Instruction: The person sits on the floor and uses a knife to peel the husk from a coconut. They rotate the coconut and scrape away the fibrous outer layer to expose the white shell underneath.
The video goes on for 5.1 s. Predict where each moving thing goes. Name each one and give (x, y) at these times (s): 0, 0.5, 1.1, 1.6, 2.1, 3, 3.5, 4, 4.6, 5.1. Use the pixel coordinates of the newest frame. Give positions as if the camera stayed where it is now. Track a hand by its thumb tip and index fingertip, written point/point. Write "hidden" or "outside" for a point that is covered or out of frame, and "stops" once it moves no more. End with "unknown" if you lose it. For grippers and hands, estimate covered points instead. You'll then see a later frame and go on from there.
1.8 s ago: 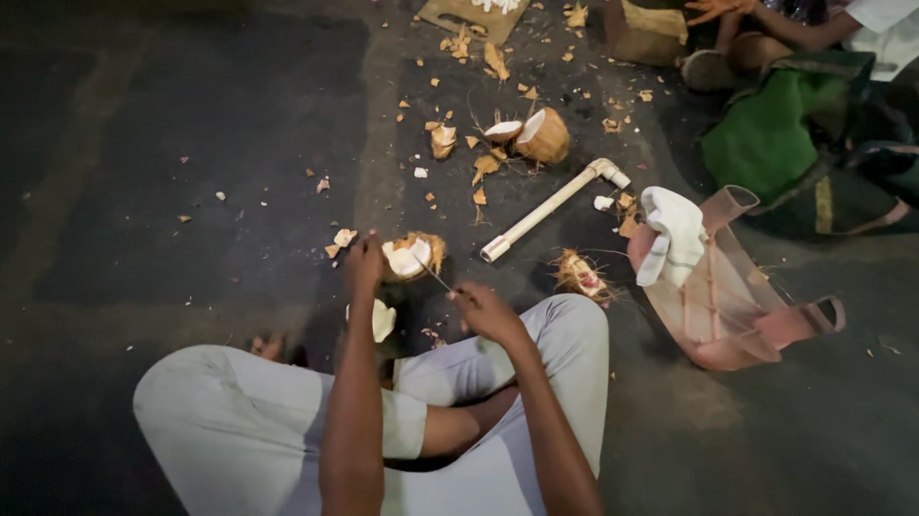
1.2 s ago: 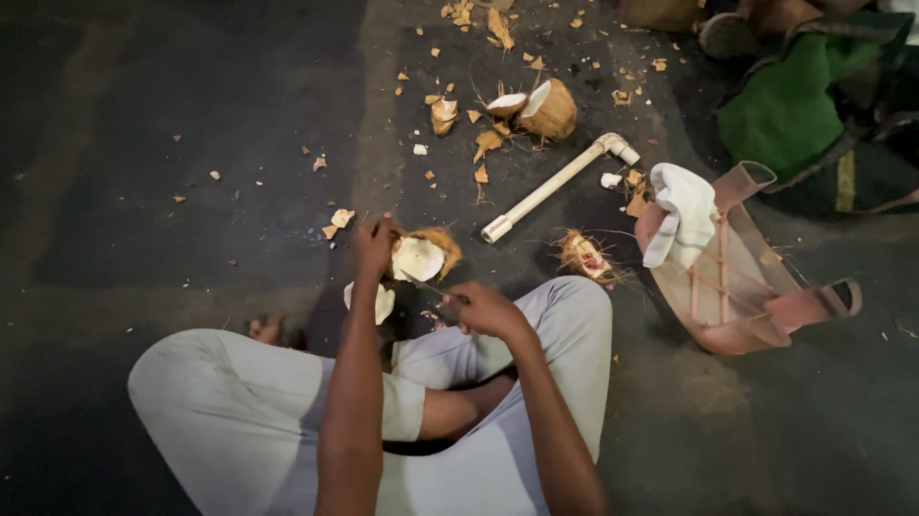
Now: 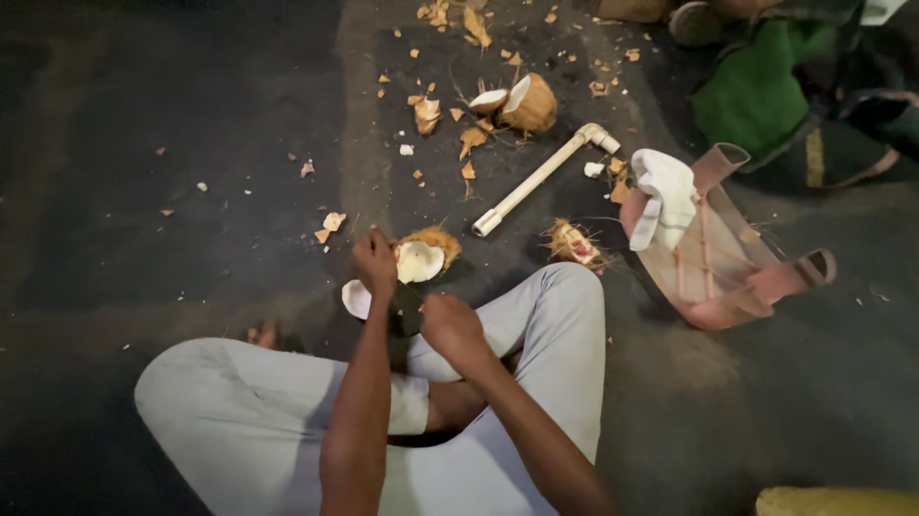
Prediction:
broken coconut with fibrous husk: (425, 255) (426, 256) (442, 271) (437, 231) (425, 197) (465, 236) (436, 220) (428, 209) (444, 203) (444, 200)
yellow-handled knife: hidden hidden (450, 316) (476, 279) (468, 265) (509, 304) (494, 284) (490, 280) (504, 303) (501, 305)
left hand: (375, 225)/(387, 241) (383, 228)/(389, 236) (431, 248)/(420, 269) (411, 223)/(438, 209) (400, 201)/(405, 183) (454, 235)/(459, 202) (420, 221)/(423, 189) (419, 211)/(409, 179) (433, 202)/(430, 177) (438, 201)/(431, 167)
right hand: (429, 312)/(431, 313) (436, 310)/(439, 310) (463, 319)/(465, 315) (484, 293)/(488, 287) (484, 286)/(480, 279) (517, 311)/(520, 305) (504, 303)/(506, 294) (501, 307)/(502, 286) (551, 336)/(545, 321) (520, 327)/(521, 313)

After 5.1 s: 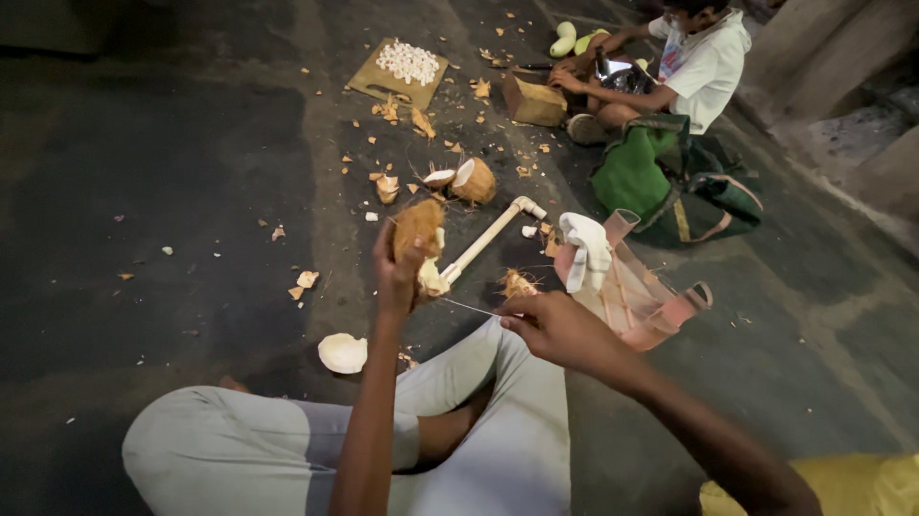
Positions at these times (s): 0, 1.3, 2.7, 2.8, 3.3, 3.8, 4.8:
broken coconut with fibrous husk: (421, 244) (427, 267) (404, 266) (377, 259) (377, 269) (369, 259) (377, 263)
yellow-handled knife: (485, 312) (473, 328) (482, 340) (495, 342) (463, 277) (491, 282) (443, 339)
left hand: (418, 242)/(406, 219) (435, 277)/(419, 245) (386, 255)/(382, 233) (349, 247)/(357, 225) (332, 267)/(352, 236) (350, 249)/(336, 238) (332, 247)/(369, 220)
right hand: (504, 325)/(500, 318) (484, 341)/(485, 337) (507, 371)/(512, 366) (518, 377)/(521, 368) (430, 319)/(448, 319) (443, 328)/(468, 317) (473, 358)/(454, 341)

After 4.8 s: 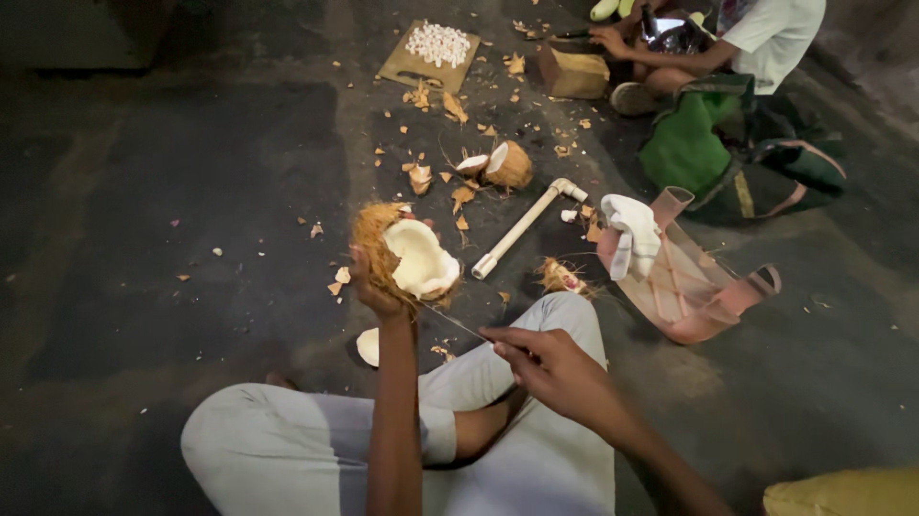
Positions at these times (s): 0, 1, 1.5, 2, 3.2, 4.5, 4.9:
broken coconut with fibrous husk: (405, 255) (449, 262) (434, 262) (455, 276) (428, 284) (443, 281) (384, 276)
yellow-handled knife: (471, 331) (480, 336) (489, 335) (508, 360) (498, 353) (488, 337) (458, 339)
left hand: (360, 241)/(397, 212) (433, 262)/(441, 222) (415, 265)/(407, 227) (431, 289)/(443, 229) (424, 297)/(409, 246) (442, 300)/(423, 244) (357, 279)/(371, 241)
right hand: (502, 350)/(483, 333) (491, 352)/(480, 349) (501, 354)/(494, 337) (535, 380)/(517, 365) (515, 389)/(507, 360) (505, 369)/(499, 350) (469, 380)/(476, 348)

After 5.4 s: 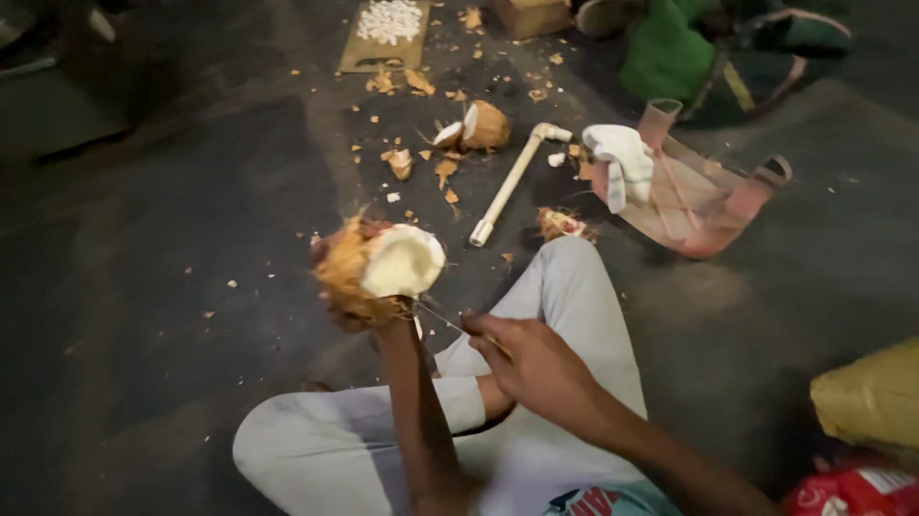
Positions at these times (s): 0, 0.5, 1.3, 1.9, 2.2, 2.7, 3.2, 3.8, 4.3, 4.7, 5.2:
broken coconut with fibrous husk: (378, 269) (383, 261) (394, 263) (373, 276) (374, 270) (369, 266) (433, 267) (396, 265) (373, 264) (362, 259) (311, 285)
yellow-handled knife: (459, 328) (451, 320) (470, 304) (463, 319) (469, 319) (459, 305) (503, 325) (471, 325) (456, 315) (453, 310) (474, 267)
left hand: (341, 273)/(348, 238) (364, 277)/(367, 243) (366, 297)/(349, 227) (331, 300)/(315, 253) (333, 291)/(316, 251) (331, 281)/(334, 255) (447, 271)/(435, 240) (375, 279)/(368, 250) (343, 268)/(334, 251) (334, 258)/(321, 240) (247, 294)/(268, 289)
right hand: (473, 341)/(466, 318) (470, 335)/(463, 309) (494, 330)/(483, 307) (481, 348)/(475, 324) (480, 345)/(474, 319) (472, 332)/(469, 311) (511, 339)/(506, 334) (477, 340)/(472, 323) (460, 343)/(454, 324) (452, 330)/(451, 313) (482, 295)/(483, 292)

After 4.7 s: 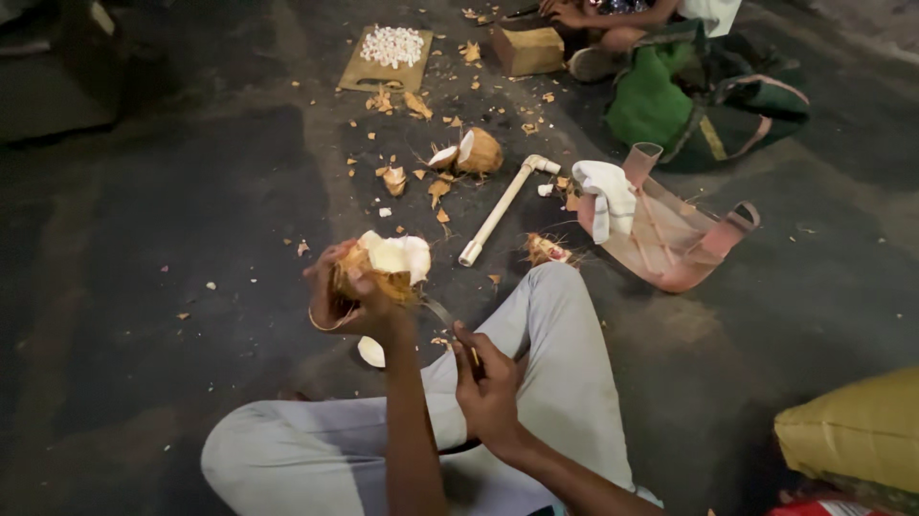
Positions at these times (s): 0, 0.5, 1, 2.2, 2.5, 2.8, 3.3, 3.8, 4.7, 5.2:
broken coconut with fibrous husk: (382, 269) (316, 294) (371, 303) (389, 297) (387, 299) (350, 311) (336, 316) (401, 259) (495, 207) (448, 222)
yellow-handled knife: (455, 327) (471, 289) (435, 235) stops
curved chunk of white coconut flesh: hidden hidden hidden hidden hidden (393, 304) (400, 295) (469, 249) (558, 218) (515, 231)
left hand: (358, 266)/(343, 248) (253, 298)/(275, 294) (338, 285)/(350, 282) (374, 271)/(380, 274) (365, 276)/(370, 277) (322, 293)/(334, 288) (293, 318)/(302, 308) (349, 270)/(361, 257) (517, 267)/(498, 243) (489, 249)/(473, 231)
right hand: (455, 345)/(455, 329) (479, 316)/(481, 313) (404, 307)/(400, 266) (399, 288)/(397, 273) (407, 285)/(398, 270) (408, 286)/(403, 272) (417, 278)/(417, 267) (472, 240)/(481, 226) (580, 211)/(564, 200) (533, 222)/(518, 212)

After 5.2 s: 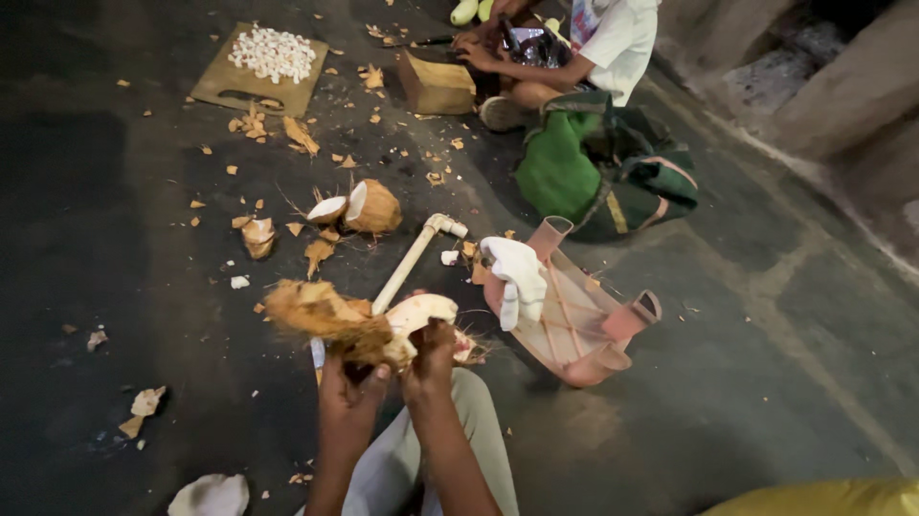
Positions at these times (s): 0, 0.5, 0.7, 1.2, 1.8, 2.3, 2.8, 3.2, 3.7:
broken coconut with fibrous husk: (327, 318) (217, 310) (188, 318) (187, 331) (335, 338) (356, 346) (384, 336) (354, 344) (340, 323)
curved chunk of white coconut flesh: (418, 322) (320, 345) (288, 355) (250, 383) (340, 422) (362, 437) (380, 443) (372, 460) (209, 515)
left hand: (384, 369)/(362, 335) (267, 366)/(255, 352) (234, 371)/(224, 372) (214, 379)/(200, 362) (319, 396)/(325, 353) (356, 413)/(343, 357) (382, 427)/(368, 360) (371, 435)/(343, 377) (162, 505)/(182, 470)
right hand: (441, 313)/(423, 297) (343, 353)/(360, 323) (316, 358)/(333, 334) (300, 382)/(284, 366) (349, 328)/(354, 303) (367, 321)/(372, 302) (400, 309)/(403, 301) (364, 314)/(364, 315) (351, 307)/(351, 297)

